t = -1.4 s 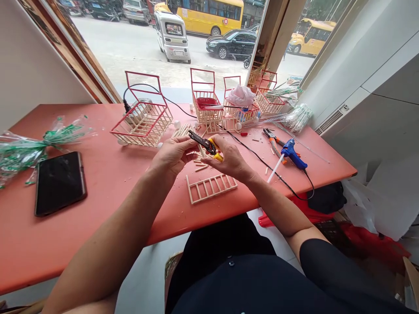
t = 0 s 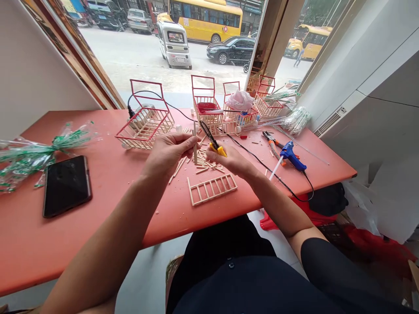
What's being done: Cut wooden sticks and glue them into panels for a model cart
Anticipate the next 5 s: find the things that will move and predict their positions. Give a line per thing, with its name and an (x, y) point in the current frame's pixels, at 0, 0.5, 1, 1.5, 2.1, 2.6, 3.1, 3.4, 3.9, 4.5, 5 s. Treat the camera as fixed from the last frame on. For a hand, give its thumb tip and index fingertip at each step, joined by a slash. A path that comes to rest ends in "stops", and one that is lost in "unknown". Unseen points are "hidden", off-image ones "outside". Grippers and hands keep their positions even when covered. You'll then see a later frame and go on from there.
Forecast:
yellow-handled wire cutters: (214, 144) (212, 156) (210, 159) (210, 159) (209, 159) (209, 159) (211, 161) (211, 160) (213, 159) (212, 158) (218, 143)
pair of short wooden sticks: (195, 143) (189, 162) (187, 167) (188, 167) (189, 167) (189, 166) (190, 167) (191, 167) (193, 167) (192, 166) (198, 166)
left hand: (205, 140)/(199, 143) (203, 156)/(197, 160) (203, 162)/(196, 165) (203, 163)/(197, 164) (206, 162)/(198, 164) (205, 160)/(198, 164) (207, 163)/(200, 163) (208, 162)/(200, 164) (208, 162)/(202, 164) (206, 161)/(202, 162) (210, 167)/(206, 165)
right hand: (198, 154)/(208, 154) (197, 167)/(211, 168) (196, 170)/(210, 171) (196, 170)/(211, 170) (195, 166)/(213, 169) (194, 167)/(212, 168) (199, 168)/(212, 169) (200, 168)/(212, 168) (202, 171)/(212, 170) (198, 167)/(212, 169) (204, 152)/(214, 154)

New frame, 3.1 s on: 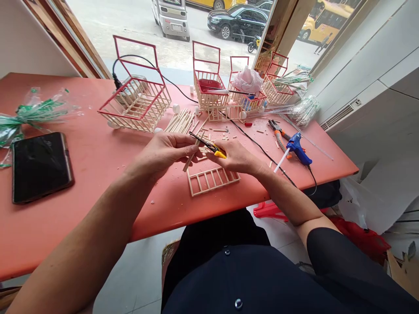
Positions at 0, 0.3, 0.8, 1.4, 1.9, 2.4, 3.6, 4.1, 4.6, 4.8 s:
yellow-handled wire cutters: (213, 149) (214, 148) (217, 147) (216, 145) (225, 129) (225, 130) (219, 146) stops
pair of short wooden sticks: (192, 154) (192, 155) (195, 155) (193, 154) (201, 153) (202, 158) (190, 153) stops
left hand: (212, 151)/(202, 150) (212, 150)/(202, 152) (213, 151)/(205, 152) (209, 148)/(205, 150) (215, 156)/(209, 153) (216, 155)/(212, 155) (207, 147)/(200, 146) (212, 148)/(202, 148) stops
right hand: (200, 156)/(215, 157) (201, 156)/(214, 156) (205, 159)/(215, 158) (201, 155)/(214, 157) (208, 138)/(218, 141) (205, 139)/(217, 139) (204, 158)/(215, 158) (201, 156)/(216, 157) stops

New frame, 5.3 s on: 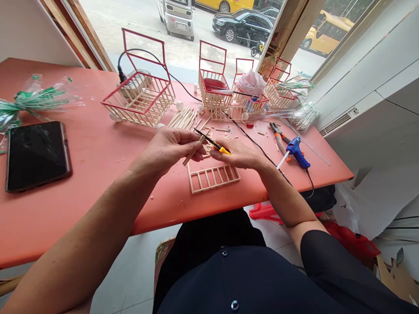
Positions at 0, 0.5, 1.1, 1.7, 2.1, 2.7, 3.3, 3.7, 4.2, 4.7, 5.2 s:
pair of short wooden sticks: (193, 152) (193, 152) (192, 153) (195, 150) (197, 146) (189, 131) (196, 139) (195, 136) (193, 133) (192, 135) (194, 138)
left hand: (216, 147)/(204, 148) (215, 149)/(205, 149) (210, 145)/(205, 147) (211, 142)/(207, 147) (214, 138)/(208, 145) (205, 134)/(197, 140) (206, 136)/(199, 150) (205, 134)/(197, 149) (204, 133)/(201, 144) (202, 134)/(204, 138) (202, 134)/(204, 138)
right hand: (201, 152)/(217, 154) (200, 153)/(218, 155) (199, 153)/(218, 156) (202, 151)/(214, 153) (203, 149)/(216, 153) (207, 143)/(219, 149) (204, 149)/(214, 154) (204, 149)/(213, 153) (208, 147)/(215, 150) (206, 149)/(212, 153) (204, 149)/(212, 153)

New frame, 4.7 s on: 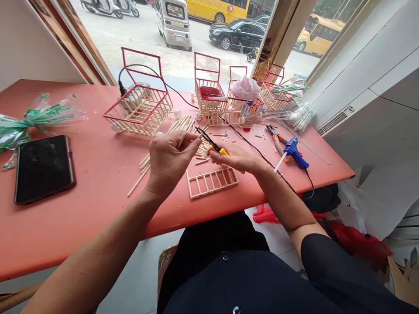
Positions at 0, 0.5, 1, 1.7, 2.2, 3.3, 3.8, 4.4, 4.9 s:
left hand: (198, 140)/(201, 144) (198, 140)/(201, 144) (195, 140)/(198, 145) (194, 142)/(199, 146) (196, 143)/(199, 148) (209, 143)/(200, 150) stops

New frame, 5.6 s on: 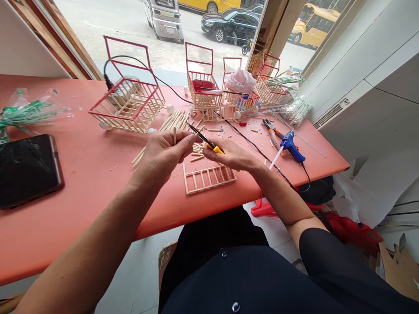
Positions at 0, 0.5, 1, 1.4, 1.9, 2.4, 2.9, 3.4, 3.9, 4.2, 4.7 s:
yellow-handled wire cutters: (211, 146) (210, 146) (214, 135) (223, 126) (227, 126) (228, 125) (209, 144) (210, 143) (208, 141) (208, 141) (232, 120)
pair of short wooden sticks: (186, 136) (185, 136) (187, 134) (203, 143) (208, 145) (208, 142) (184, 132) (186, 135) (185, 137) stops
left hand: (204, 139)/(197, 147) (205, 137)/(195, 146) (202, 132)/(195, 145) (214, 144)/(203, 153) (221, 147)/(210, 153) (219, 145)/(206, 149) (200, 127)/(190, 134) (209, 137)/(196, 145) (211, 136)/(192, 148) (211, 138)/(197, 148) (210, 138)/(200, 144)
right hand: (195, 152)/(201, 153) (192, 149)/(206, 152) (199, 136)/(205, 152) (202, 131)/(209, 131) (211, 141)/(212, 132) (212, 139)/(215, 133) (197, 153)/(204, 152) (196, 152)/(208, 149) (199, 150)/(209, 143) (200, 150)/(209, 145) (214, 113)/(215, 136)

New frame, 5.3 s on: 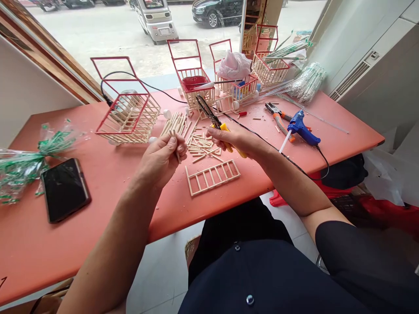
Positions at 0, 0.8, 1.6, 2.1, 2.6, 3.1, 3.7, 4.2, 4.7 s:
yellow-handled wire cutters: (217, 123) (217, 123) (215, 126) (211, 140) (207, 148) stops
pair of short wooden sticks: (176, 147) (178, 146) (180, 147) (190, 158) (184, 162) stops
left hand: (187, 132)/(183, 141) (185, 145)/(184, 145) (190, 145)/(185, 145) (203, 159)/(196, 163) (196, 164)/(191, 167) (195, 163)/(191, 166) (196, 162)/(191, 168) (196, 162)/(192, 166) (194, 159)/(190, 163)
right hand: (194, 128)/(212, 137) (195, 126)/(214, 137) (194, 133)/(213, 140) (193, 153)/(213, 154) (192, 165)/(210, 160) (199, 164)/(215, 158) (201, 164)/(217, 158) (200, 165)/(213, 158) (194, 163)/(215, 156)

